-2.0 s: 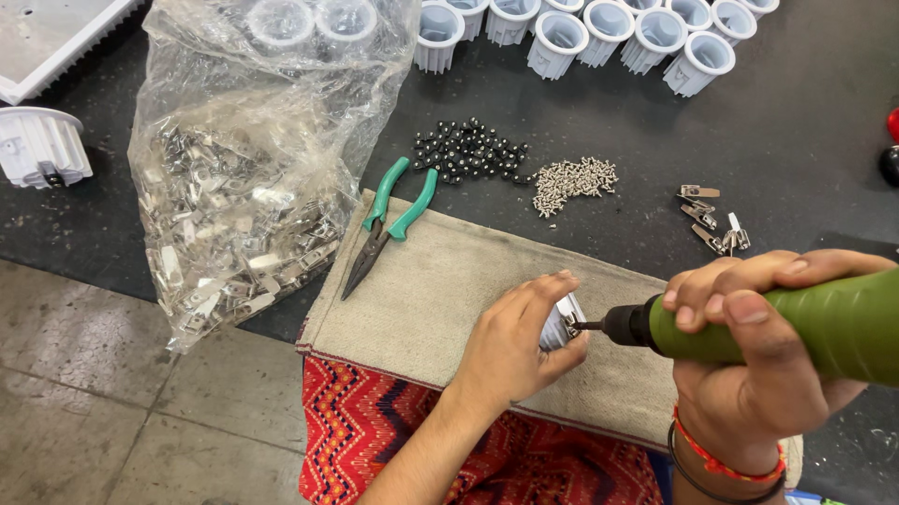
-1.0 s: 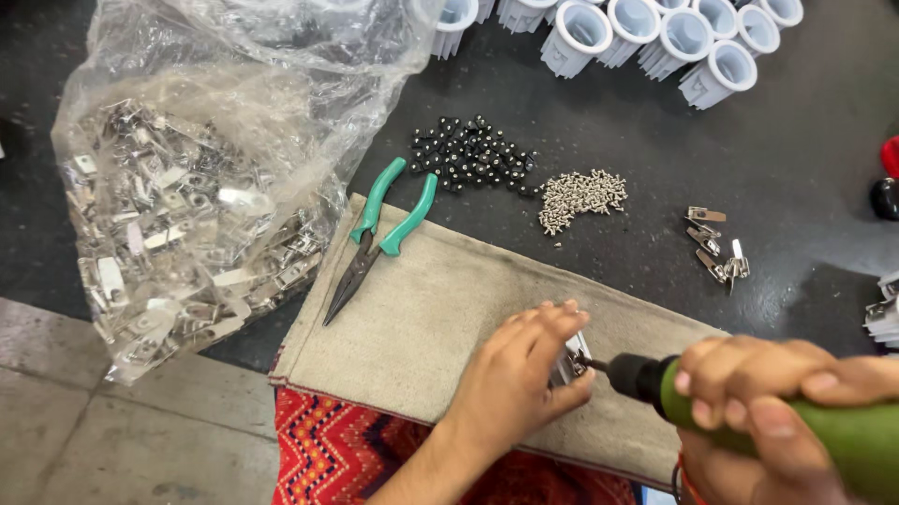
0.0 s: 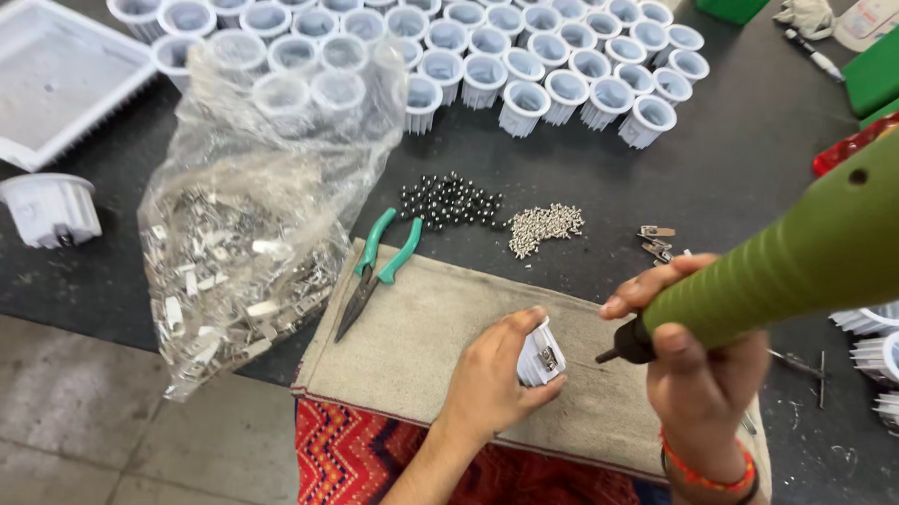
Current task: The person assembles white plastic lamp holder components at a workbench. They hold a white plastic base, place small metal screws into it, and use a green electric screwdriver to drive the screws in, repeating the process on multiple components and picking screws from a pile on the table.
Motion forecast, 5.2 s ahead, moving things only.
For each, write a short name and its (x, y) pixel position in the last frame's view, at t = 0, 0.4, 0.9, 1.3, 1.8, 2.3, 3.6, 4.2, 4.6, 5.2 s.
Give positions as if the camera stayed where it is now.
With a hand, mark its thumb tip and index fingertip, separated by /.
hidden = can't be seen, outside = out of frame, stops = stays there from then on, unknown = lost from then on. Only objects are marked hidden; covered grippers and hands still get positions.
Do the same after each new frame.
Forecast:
green electric screwdriver: (801, 245) (862, 29) (862, 29) (862, 29) (862, 29) (862, 29) (862, 29) (862, 29) (862, 29) (832, 218)
white plastic lamp holder: (523, 108) (523, 108) (523, 108) (523, 108) (523, 108) hidden hidden (504, 320) (517, 344) (539, 349)
left hand: (561, 379)/(539, 306) (548, 374)/(529, 309) (547, 370)/(525, 303) (547, 386)/(534, 306) (533, 383)/(521, 313) (518, 384)/(511, 330) (539, 109)/(545, 71) (484, 282)/(489, 299) (500, 367)/(506, 300) (500, 216)/(500, 208)
right hand: (671, 332)/(676, 282) (543, 374)/(555, 354) (538, 367)/(551, 352) (536, 373)/(555, 337) (535, 370)/(550, 356) (543, 364)/(567, 317) (549, 394)/(563, 383) (580, 393)/(581, 383) (817, 320)/(824, 255) (704, 265)/(731, 225)

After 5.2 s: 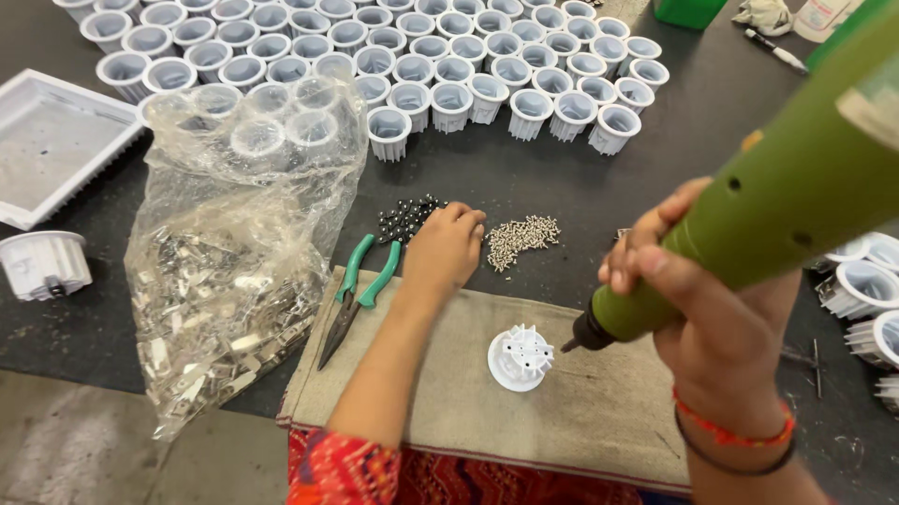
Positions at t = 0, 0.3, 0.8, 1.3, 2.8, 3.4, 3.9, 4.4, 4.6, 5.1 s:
green electric screwdriver: (766, 203) (734, 279) (701, 302) (693, 309) (726, 246) (747, 282) (743, 281) (721, 272) (714, 271) (707, 272)
left hand: (480, 233)/(480, 225) (485, 255)/(484, 246) (478, 238)/(482, 223) (477, 232)/(481, 218) (513, 292)/(511, 281) (528, 363)/(525, 349) (525, 368)/(525, 353) (526, 362)/(526, 354) (527, 363)/(526, 354) (534, 364)/(529, 358)
right hand: (654, 260)/(674, 220) (657, 293)/(676, 268) (655, 305)/(673, 282) (667, 315)/(686, 290) (620, 288)/(639, 248) (636, 310)/(662, 273) (634, 303)/(661, 260) (612, 288)/(636, 259) (606, 290)/(632, 262) (599, 292)/(630, 263)

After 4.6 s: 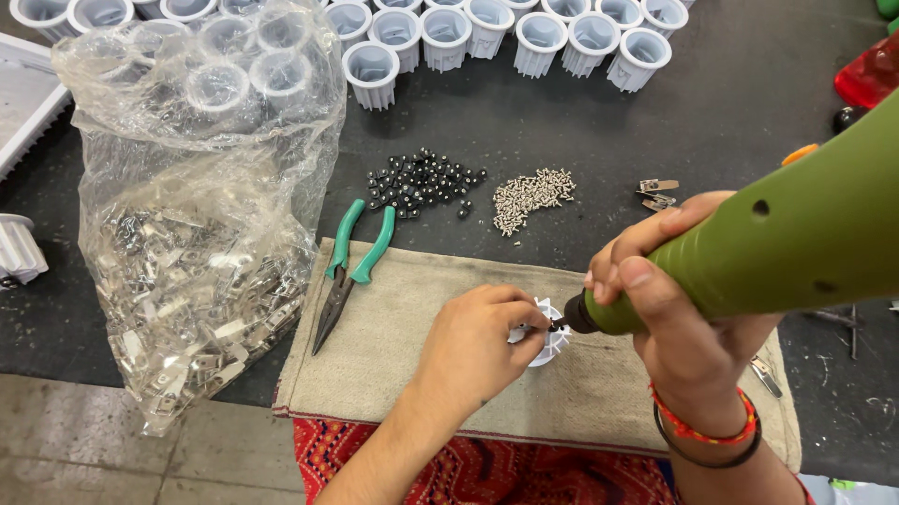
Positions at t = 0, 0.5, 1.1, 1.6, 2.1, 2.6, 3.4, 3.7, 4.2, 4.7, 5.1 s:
green electric screwdriver: (780, 241) (758, 241) (792, 253) (772, 273) (756, 275) (742, 222) (836, 290) (802, 283) (788, 203) (811, 10) (811, 10)
white plastic lamp holder: (544, 332) (544, 332) (549, 338) (548, 337) (549, 337) (552, 333) (524, 347) (523, 350) (520, 347) (511, 334) (513, 334)
left hand: (540, 336)/(539, 325) (547, 336)/(542, 329) (570, 371)/(540, 299) (572, 371)/(539, 301) (571, 369)/(541, 300) (570, 369)/(542, 298) (547, 380)/(525, 322) (547, 381)/(526, 323) (547, 380)/(506, 277) (537, 355)/(497, 279) (539, 355)/(500, 280)
right hand: (640, 264)/(673, 231) (629, 265)/(669, 231) (667, 260)/(705, 223) (684, 272)/(719, 238) (677, 277)/(710, 246) (627, 268)/(655, 225) (651, 302)/(682, 262) (636, 303)/(660, 263) (607, 270)/(623, 224) (661, 260)/(623, 242) (643, 176)/(655, 164)

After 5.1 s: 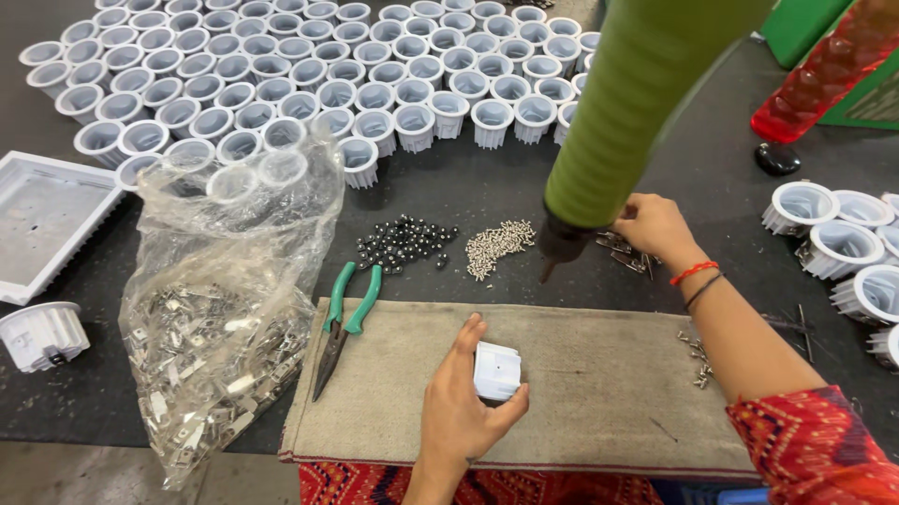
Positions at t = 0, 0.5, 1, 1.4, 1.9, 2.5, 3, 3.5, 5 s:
metal spring clip: hidden (581, 363) (572, 351) (505, 361) (502, 361) (510, 364) (513, 369) (514, 367) (519, 349)
left hand: (522, 388)/(478, 321) (521, 389)/(471, 317) (523, 389)/(474, 320) (523, 392)/(478, 322) (525, 396)/(483, 317) (522, 378)/(505, 321) (523, 383)/(507, 325) (524, 383)/(509, 324) (533, 380)/(513, 320)
right hand: (601, 219)/(611, 208) (595, 350)/(571, 350) (573, 373)/(578, 352) (513, 385)/(512, 355) (513, 379)/(512, 360) (522, 298)/(515, 288) (497, 291)/(499, 288) (500, 289)/(488, 285) (546, 379)/(523, 361)

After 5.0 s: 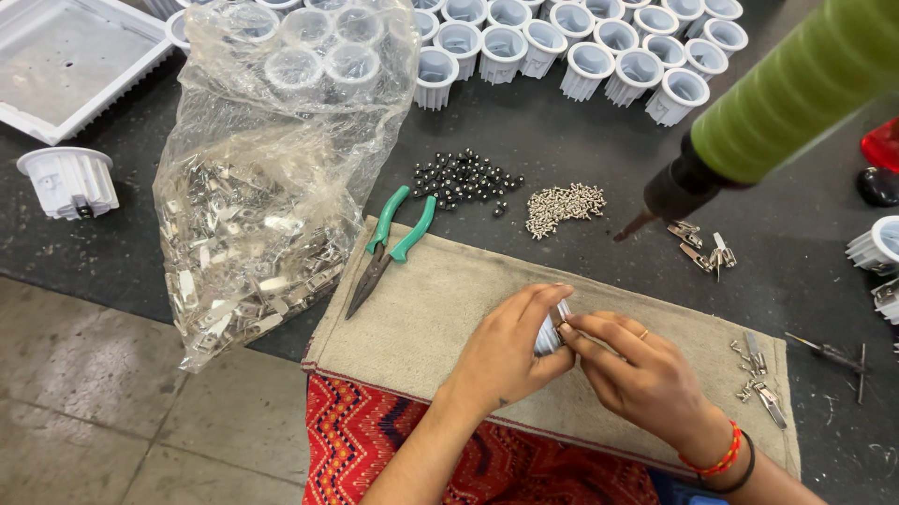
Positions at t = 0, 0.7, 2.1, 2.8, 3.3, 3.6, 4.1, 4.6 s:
green electric screwdriver: (801, 84) (801, 84) (784, 337) (798, 378) (815, 309) (842, 314) (801, 313) (788, 326)
white plastic lamp holder: (551, 330) (555, 327) (563, 333) (573, 343) (514, 352) (521, 368) (539, 349) (538, 349)
metal spring clip: (559, 318) (561, 329) (568, 333) (577, 342) hidden hidden hidden hidden
left hand: (569, 352)/(566, 287) (571, 346)/(562, 286) (583, 350)/(566, 288) (589, 359)/(573, 299) (528, 404)/(495, 318) (542, 386)/(517, 300) (559, 367)/(542, 305) (559, 367)/(544, 306)
right hand: (582, 354)/(565, 331) (791, 168)/(835, 131) (691, 299)/(740, 282) (730, 346)/(768, 323) (721, 308)/(759, 285) (703, 326)/(743, 302) (652, 308)/(690, 286) (631, 311)/(675, 287)

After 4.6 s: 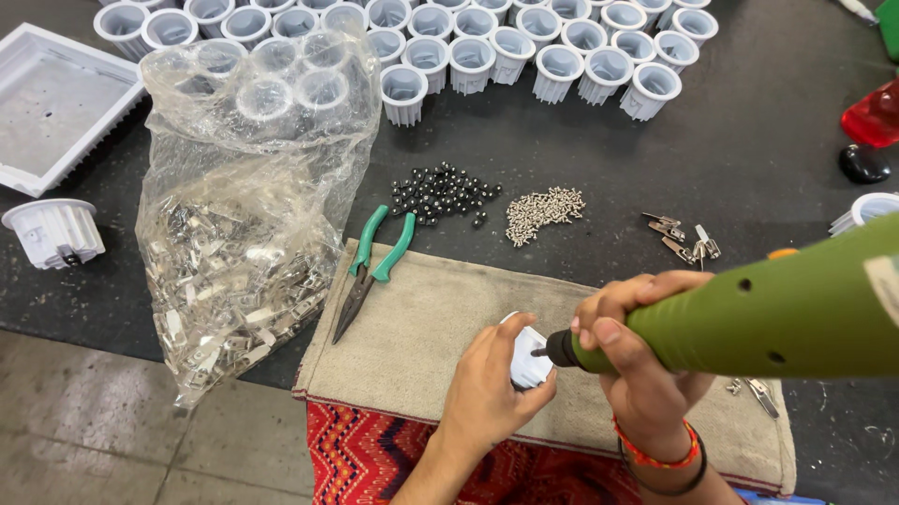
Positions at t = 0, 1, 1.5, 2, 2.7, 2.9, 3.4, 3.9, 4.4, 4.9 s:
green electric screwdriver: (766, 320) (751, 92) stops
metal spring clip: (666, 227) (631, 269) (613, 291) (575, 342) (534, 351) (529, 348) (533, 359) (533, 359) (533, 345) (533, 355)
left hand: (550, 373)/(529, 314) (542, 369)/(517, 308) (545, 369)/(512, 304) (547, 371)/(514, 309) (545, 378)/(523, 308) (540, 372)/(528, 316) (542, 370)/(533, 319) (543, 372)/(534, 325) (547, 374)/(536, 321) (547, 373)/(537, 319)
right hand: (607, 319)/(647, 292) (644, 252)/(643, 234) (622, 305)/(625, 297) (577, 358)/(586, 335) (536, 367)/(541, 347) (541, 366)/(541, 350) (535, 238)/(534, 229) (558, 250)/(554, 245) (555, 371)/(543, 355) (551, 352)/(553, 343)

